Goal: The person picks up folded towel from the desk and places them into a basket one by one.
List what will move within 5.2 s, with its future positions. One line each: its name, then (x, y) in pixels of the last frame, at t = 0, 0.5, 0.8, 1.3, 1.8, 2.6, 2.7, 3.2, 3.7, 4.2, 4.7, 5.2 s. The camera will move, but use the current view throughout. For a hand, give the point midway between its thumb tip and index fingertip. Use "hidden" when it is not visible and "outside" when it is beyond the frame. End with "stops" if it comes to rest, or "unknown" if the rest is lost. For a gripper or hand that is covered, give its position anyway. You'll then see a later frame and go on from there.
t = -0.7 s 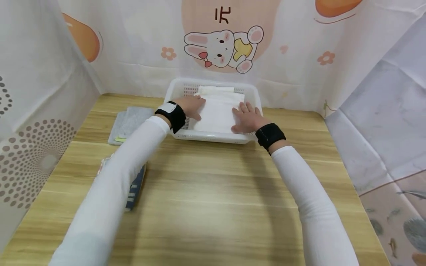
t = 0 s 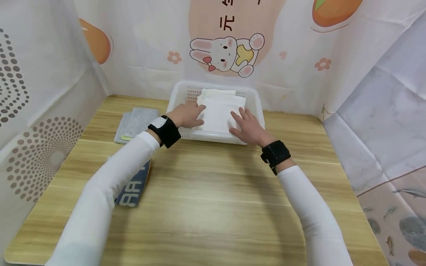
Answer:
folded blue towel with lettering: (132, 186) (132, 186) (132, 186) (132, 186) (132, 186) (132, 186) (132, 186) (132, 186) (132, 186) (131, 178) (132, 178) (137, 176)
left hand: (207, 114) (199, 120) (197, 125) (196, 133) (188, 141) (175, 146) (173, 147) (157, 161) (151, 171) (140, 169) (142, 170) (146, 170)
right hand: (235, 120) (238, 136) unknown

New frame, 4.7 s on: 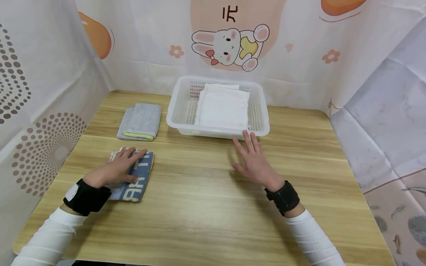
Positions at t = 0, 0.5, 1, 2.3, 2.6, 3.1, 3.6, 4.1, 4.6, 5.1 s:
folded blue towel with lettering: (131, 176) (136, 173) (140, 171) (151, 169) (154, 168) (161, 169) (167, 170) (171, 171) (176, 173) (183, 173)
left hand: (144, 166) (148, 166) (152, 165) (160, 161) (163, 161) (169, 161) (174, 161) (180, 162) (186, 162) (194, 163)

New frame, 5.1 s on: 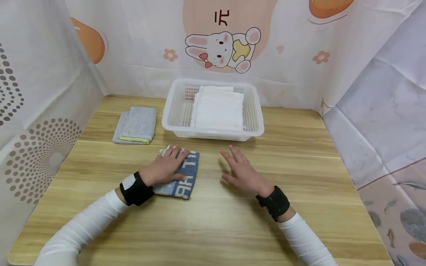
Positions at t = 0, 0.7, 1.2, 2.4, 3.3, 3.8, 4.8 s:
folded blue towel with lettering: (176, 174) (181, 174) (184, 174) (192, 175) (195, 176) stops
left hand: (190, 165) (194, 166) (197, 166) (207, 167) (209, 168) (206, 167) (197, 162)
right hand: (226, 164) (224, 166) (223, 168) (219, 169) (210, 175) (210, 174) (208, 177)

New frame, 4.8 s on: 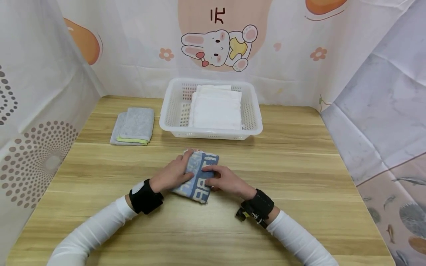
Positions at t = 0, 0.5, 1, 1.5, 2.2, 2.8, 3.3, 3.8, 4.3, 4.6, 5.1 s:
folded blue towel with lettering: (196, 176) (199, 179) (202, 176) (205, 170) (210, 148) (218, 128) (219, 121) (221, 118) (223, 110) (223, 106) (221, 102)
left hand: (196, 162) (202, 170) (202, 174) (204, 170) (208, 147) (215, 127) (217, 120) (219, 117) (222, 109) (221, 105) (220, 100)
right hand: (206, 177) (204, 179) (208, 179) (212, 174) (219, 150) (228, 129) (230, 121) (232, 117) (234, 109) (233, 105) (231, 101)

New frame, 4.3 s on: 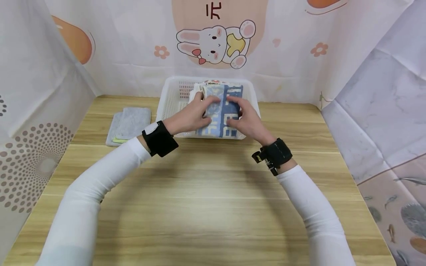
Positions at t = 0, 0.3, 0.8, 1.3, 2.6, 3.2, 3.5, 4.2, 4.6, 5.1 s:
folded blue towel with lettering: (220, 110) (220, 106) (218, 101) (217, 99) (213, 107) stops
left hand: (219, 109) (218, 105) (217, 100) (217, 98) (213, 105) (210, 106) stops
right hand: (231, 109) (230, 105) (229, 100) (228, 97) (224, 104) (224, 107) stops

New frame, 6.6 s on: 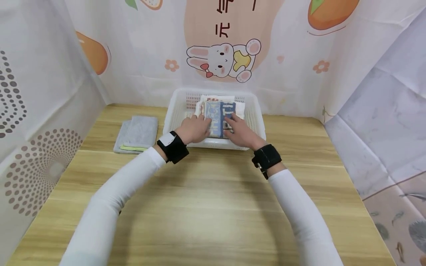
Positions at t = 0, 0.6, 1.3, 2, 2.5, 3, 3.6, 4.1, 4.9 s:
left hand: (213, 126) (210, 134) (212, 148) (198, 148) (184, 146) (170, 140) (158, 132) (156, 131) (152, 129)
right hand: (228, 124) (231, 140) (231, 150) (232, 154) (232, 156) stops

